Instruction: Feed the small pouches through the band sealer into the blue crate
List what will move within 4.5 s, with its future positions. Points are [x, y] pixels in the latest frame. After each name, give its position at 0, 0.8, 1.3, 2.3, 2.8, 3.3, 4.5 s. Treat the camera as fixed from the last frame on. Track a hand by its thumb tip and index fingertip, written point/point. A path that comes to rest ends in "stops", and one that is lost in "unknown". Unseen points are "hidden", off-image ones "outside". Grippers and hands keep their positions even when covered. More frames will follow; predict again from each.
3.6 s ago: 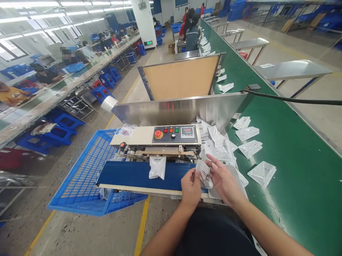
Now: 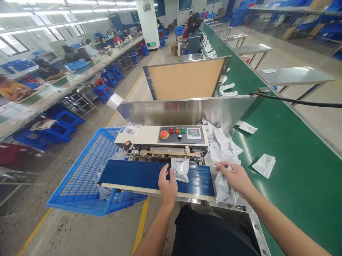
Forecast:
small white pouch: [181, 169] [142, 165] [142, 165] hidden hidden hidden hidden
small white pouch: [222, 185] [229, 180] [201, 170] [138, 160] [138, 160] [138, 160] hidden
small white pouch: [232, 194] [242, 197] [224, 181] [220, 178] [203, 172] [174, 167] [174, 167]
small white pouch: [264, 165] [264, 165] [264, 165] [264, 165] [264, 165] [293, 223] [210, 170]
left hand: [175, 168]/[172, 165] [212, 167]/[211, 178] [193, 158]/[193, 166] [215, 171]/[216, 174] [200, 160]/[199, 165] [161, 164]/[159, 162] [200, 162]/[198, 172]
right hand: [214, 163]/[215, 169] [222, 169]/[226, 175] [204, 162]/[209, 164] [221, 172]/[218, 175] [208, 161]/[211, 167] [296, 204]/[309, 211] [210, 161]/[214, 168]

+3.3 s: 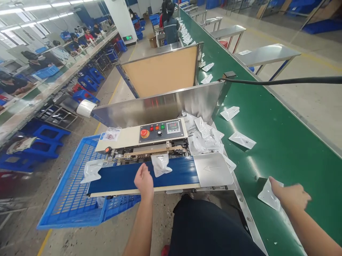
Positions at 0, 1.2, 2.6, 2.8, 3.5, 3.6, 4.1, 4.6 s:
small white pouch: [269, 194] [181, 166] [104, 171] [104, 171] [104, 171] hidden hidden hidden
small white pouch: hidden hidden [188, 161] [173, 163] [132, 168] stops
small white pouch: hidden hidden hidden [197, 147] [200, 163] [200, 165] [198, 164] [180, 163]
left hand: [147, 164]/[146, 163] [184, 155]/[183, 165] [184, 154]/[187, 160] [170, 158]/[173, 162] [190, 164]/[190, 159] [195, 163]/[199, 164] [191, 156]/[192, 159] [170, 157]/[172, 159]
right hand: [272, 176]/[283, 180] [193, 153]/[198, 158] unknown

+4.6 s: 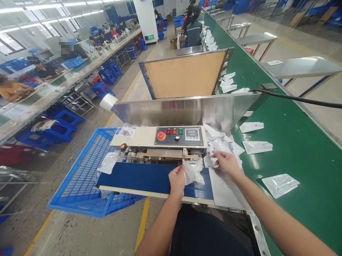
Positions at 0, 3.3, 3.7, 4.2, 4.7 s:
small white pouch: hidden hidden [254, 199] [241, 193] [227, 208]
small white pouch: [280, 185] hidden [263, 202] [226, 187] [220, 199]
small white pouch: [257, 146] hidden [232, 177] [204, 174] [174, 172]
left hand: [184, 163]/[184, 165] [168, 194]/[167, 190] [221, 178]/[218, 173] [196, 162]/[196, 175] [207, 187]/[203, 174]

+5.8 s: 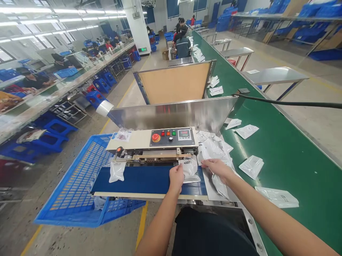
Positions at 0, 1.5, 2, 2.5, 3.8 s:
small white pouch: [220, 185] [190, 170] [165, 167] [165, 167] hidden
small white pouch: [189, 169] [121, 166] [121, 166] hidden hidden
small white pouch: [277, 197] [277, 197] [283, 206] [285, 209] [213, 179]
small white pouch: [251, 166] [251, 166] [251, 166] [288, 192] [177, 167]
left hand: [185, 160]/[185, 171] [185, 160]/[186, 166] [162, 172]/[161, 170] [187, 179]/[189, 178] [180, 174]/[178, 169]

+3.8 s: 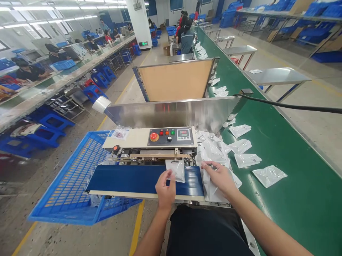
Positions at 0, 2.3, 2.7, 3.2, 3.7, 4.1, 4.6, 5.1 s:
small white pouch: [213, 185] [132, 167] [132, 167] [132, 167] hidden hidden hidden hidden
small white pouch: [269, 175] hidden [244, 181] [238, 192] [224, 193] [227, 197] [230, 201] [220, 192]
small white pouch: [247, 160] hidden [240, 170] [226, 185] [211, 183] [201, 178] [206, 177] [185, 171]
small white pouch: [240, 146] hidden [241, 159] [207, 175] [177, 172] [156, 171] stops
left hand: [178, 175]/[176, 170] [153, 188]/[153, 187] [198, 177]/[197, 172] [198, 163]/[198, 167] [171, 170]/[169, 168] [199, 174]/[202, 170] [202, 169]/[200, 181] [180, 162]/[180, 173]

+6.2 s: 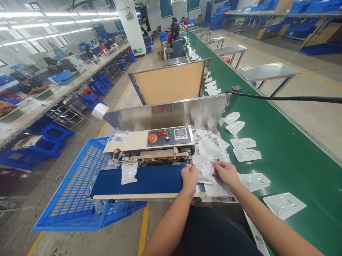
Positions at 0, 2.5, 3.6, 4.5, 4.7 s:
small white pouch: [285, 205] [294, 224] [198, 183] [217, 196] [220, 189]
small white pouch: [254, 181] [280, 212] [187, 181] [196, 181] [199, 174]
small white pouch: [247, 155] [270, 194] [178, 172] [129, 175] [129, 175]
left hand: [195, 164]/[194, 175] [177, 207]/[178, 203] [178, 160]/[181, 165] [197, 168]/[198, 180] [198, 166]/[196, 178]
right hand: [209, 161]/[212, 167] [275, 186]/[275, 188] [196, 159]/[201, 165] [206, 170]/[208, 174] [211, 168]/[212, 175]

